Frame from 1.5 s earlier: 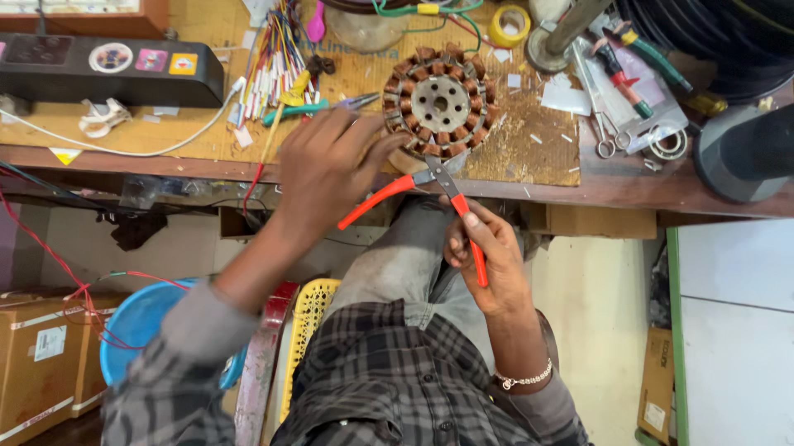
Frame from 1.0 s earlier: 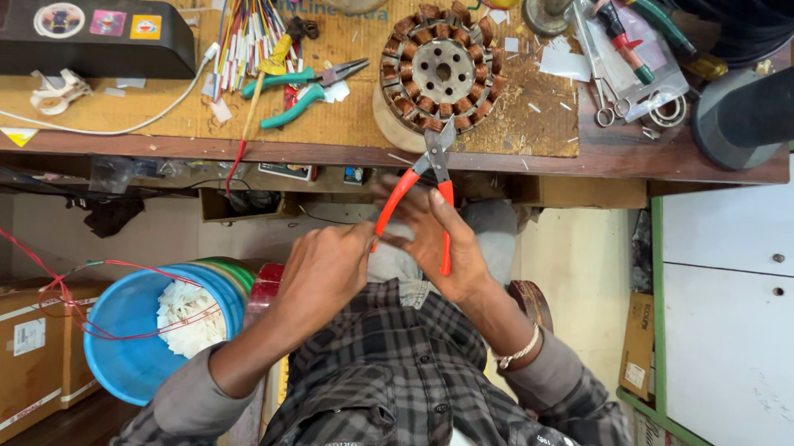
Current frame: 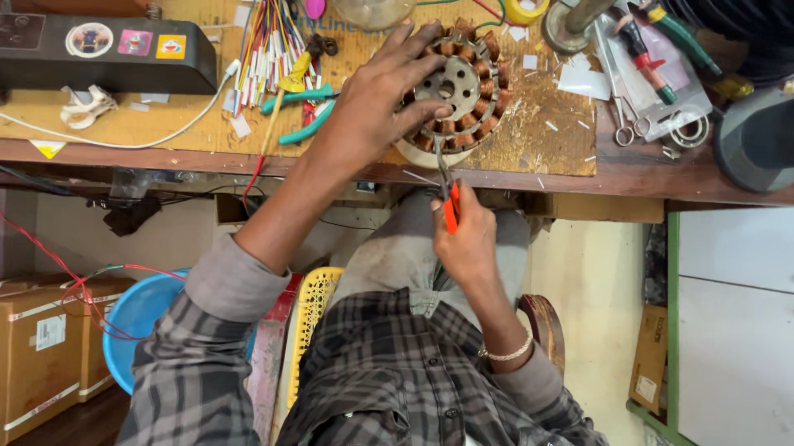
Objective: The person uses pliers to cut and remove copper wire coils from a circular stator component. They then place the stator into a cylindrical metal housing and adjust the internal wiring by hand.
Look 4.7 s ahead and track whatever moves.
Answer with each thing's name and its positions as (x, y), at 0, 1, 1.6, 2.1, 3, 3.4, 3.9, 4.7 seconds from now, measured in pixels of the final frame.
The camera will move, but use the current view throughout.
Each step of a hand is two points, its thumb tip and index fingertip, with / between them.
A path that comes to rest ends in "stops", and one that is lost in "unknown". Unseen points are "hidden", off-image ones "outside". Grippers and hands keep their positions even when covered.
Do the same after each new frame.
copper-wound circular stator: (447, 89) (461, 92) (461, 92) (461, 92) (450, 90) (453, 89) (455, 87) (475, 102)
red-handled wire cutters: (449, 198) (527, 262) (598, 323) (537, 279) (460, 210) (450, 203) (447, 194) (421, 199)
left hand: (445, 105)/(441, 54) (477, 286)/(482, 302) (392, 269)/(416, 265) (440, 210)/(428, 167) (409, 155)/(439, 130) (404, 164)/(436, 130) (409, 155)/(438, 124) (380, 277)/(386, 264)
right hand: (435, 198)/(449, 192) (544, 278)/(517, 255) (585, 280)/(588, 262) (567, 278)/(545, 272) (495, 214)/(463, 207) (488, 215)/(457, 205) (475, 202)/(449, 207) (414, 222)/(385, 191)

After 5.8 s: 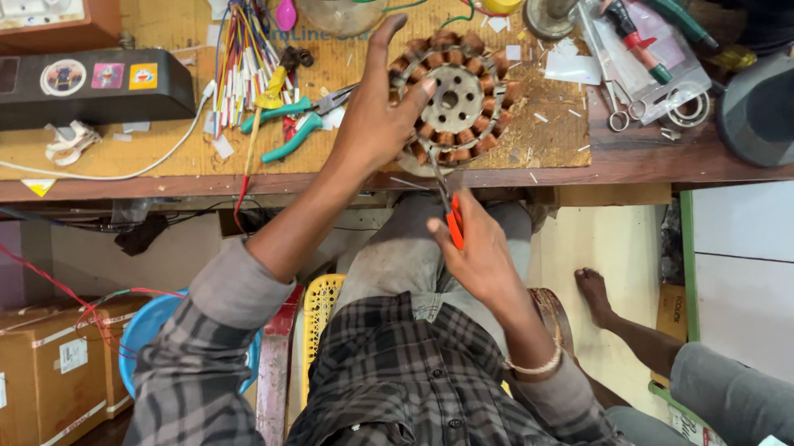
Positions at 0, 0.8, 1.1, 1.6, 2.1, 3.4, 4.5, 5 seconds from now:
copper-wound circular stator: (450, 98) (423, 108) stops
red-handled wire cutters: (452, 211) (487, 263) (491, 256) (472, 262) (432, 224) (444, 209) (425, 216) (423, 232)
left hand: (429, 92)/(394, 21) (439, 179)/(468, 148) (440, 195)/(446, 158) (446, 299)/(446, 288) (393, 228)/(370, 170) (359, 220)/(351, 212) (387, 287)/(383, 248) (393, 151)/(384, 129)
right hand: (434, 222)/(455, 207) (479, 265)/(466, 265) (521, 266)/(480, 247) (485, 284)/(481, 246) (466, 240)/(449, 214) (493, 236)/(458, 222) (444, 228)/(416, 209) (418, 256)/(397, 250)

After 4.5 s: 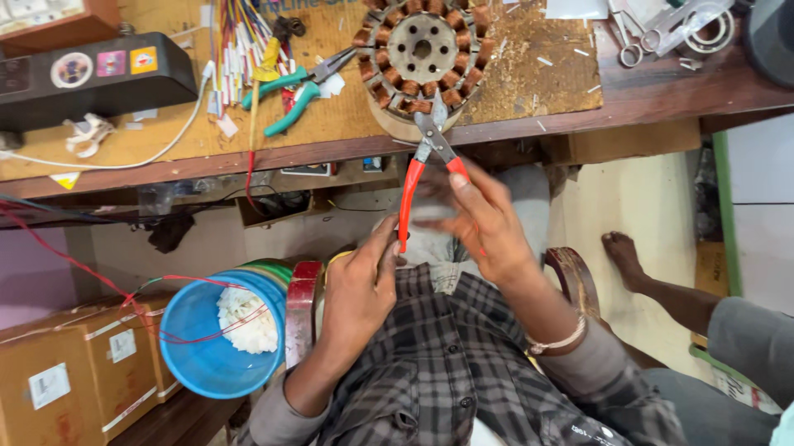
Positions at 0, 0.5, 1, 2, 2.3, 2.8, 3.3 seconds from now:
copper-wound circular stator: (422, 50) (422, 50) (416, 50) (400, 52) (340, 119) (395, 156) (442, 83)
red-handled wire cutters: (433, 171) (432, 187) (454, 160) (577, 61) stops
beige cylindrical plastic stand: (403, 121) (403, 121) (403, 121) (449, 49) outside outside outside
left hand: (398, 248)/(390, 207) (383, 86)/(369, 60) unknown
right hand: (453, 179)/(423, 164) (426, 212)/(405, 208) (446, 179)/(456, 164) (441, 122)/(486, 51) (461, 32)/outside (503, 153)/(451, 107) (409, 142)/(435, 39)

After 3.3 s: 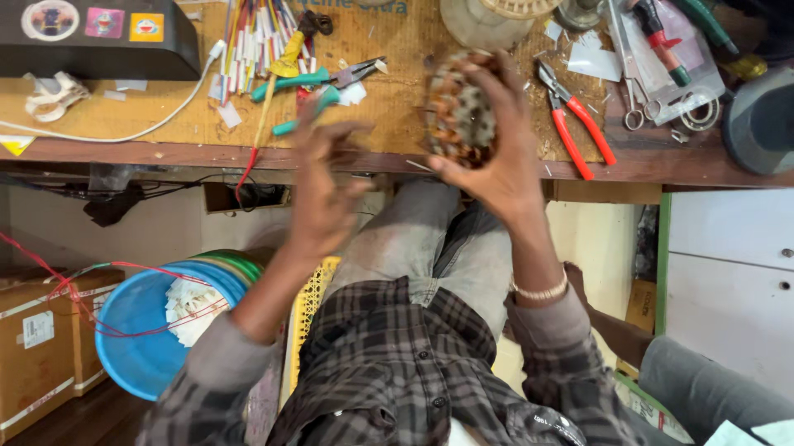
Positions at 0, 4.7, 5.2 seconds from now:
teal-handled long-nose pliers: (319, 85) (447, 198) (529, 177)
bundle of copper coil wire: hidden (428, 156) (511, 137)
right hand: (423, 160)/(465, 67) (435, 216)/(446, 214) (512, 197)/(529, 203)

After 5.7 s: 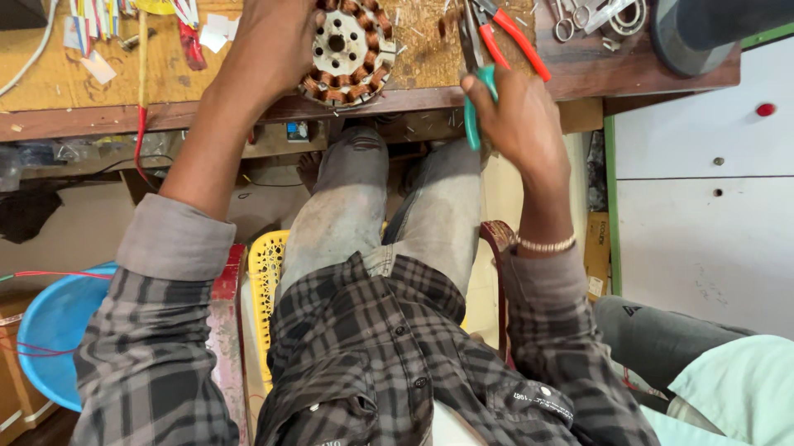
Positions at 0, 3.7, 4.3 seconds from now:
teal-handled long-nose pliers: (478, 81) (383, 141) (383, 134)
right hand: (467, 82)/(492, 89) (367, 154)/(369, 134) (373, 146)/(381, 133)

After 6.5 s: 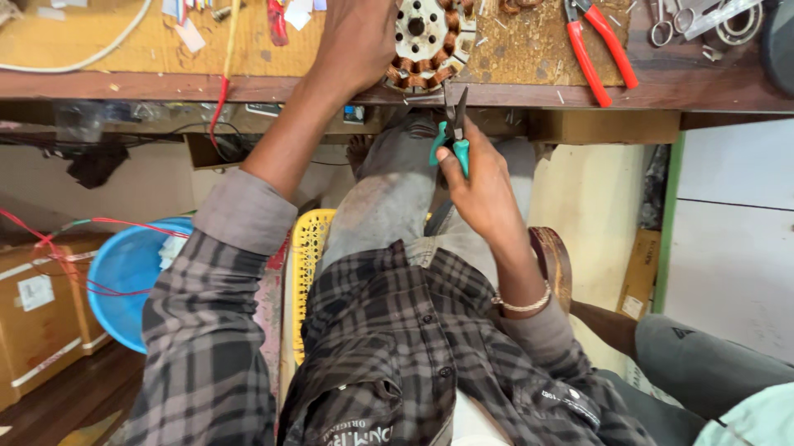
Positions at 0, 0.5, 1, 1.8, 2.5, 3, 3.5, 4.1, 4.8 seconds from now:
copper-wound circular stator: hidden (418, 31) (413, 27) (421, 28) (408, 18) (407, 30) stops
teal-handled long-nose pliers: (454, 141) (451, 153) (436, 136) (435, 143) (559, 68) (551, 100) (459, 120) (446, 144) (438, 142)
right hand: (442, 149)/(461, 113) (445, 153)/(422, 139) (423, 133)/(433, 114) (417, 141)/(418, 123) (564, 45)/outside (564, 96)/(577, 72) (459, 130)/(474, 98) (448, 147)/(425, 154) (431, 158)/(408, 133)

